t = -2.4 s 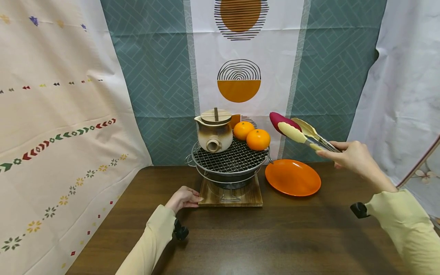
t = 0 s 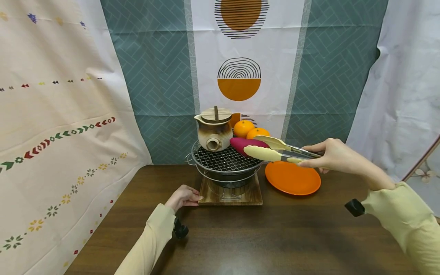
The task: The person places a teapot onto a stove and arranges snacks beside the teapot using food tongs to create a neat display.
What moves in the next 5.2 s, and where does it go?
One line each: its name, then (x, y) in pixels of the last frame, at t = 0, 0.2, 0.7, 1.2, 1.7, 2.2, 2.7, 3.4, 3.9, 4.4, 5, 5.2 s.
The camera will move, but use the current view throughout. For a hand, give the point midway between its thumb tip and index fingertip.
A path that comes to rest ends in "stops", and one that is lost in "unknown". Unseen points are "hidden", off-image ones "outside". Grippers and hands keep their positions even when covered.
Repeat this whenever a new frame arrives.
purple sweet potato: (248, 147) (247, 148) (243, 151) stops
metal tongs with cream tips: (291, 154) (288, 155) (283, 156) (281, 156) (280, 156) (278, 156) (279, 156) (282, 150) (290, 141) (295, 140) (305, 138) (307, 138)
right hand: (299, 158) (296, 158) (292, 159) (289, 159) (288, 159) (286, 159) (287, 159) (291, 153) (298, 144) (303, 144) (309, 146) (311, 148)

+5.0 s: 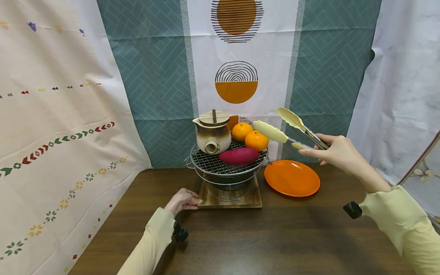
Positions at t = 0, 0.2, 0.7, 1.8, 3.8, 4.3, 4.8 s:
metal tongs with cream tips: (302, 140) (304, 140) (315, 141) (332, 153) hidden (347, 182) (346, 183)
right hand: (306, 147) (308, 149) (315, 152) (331, 163) unknown

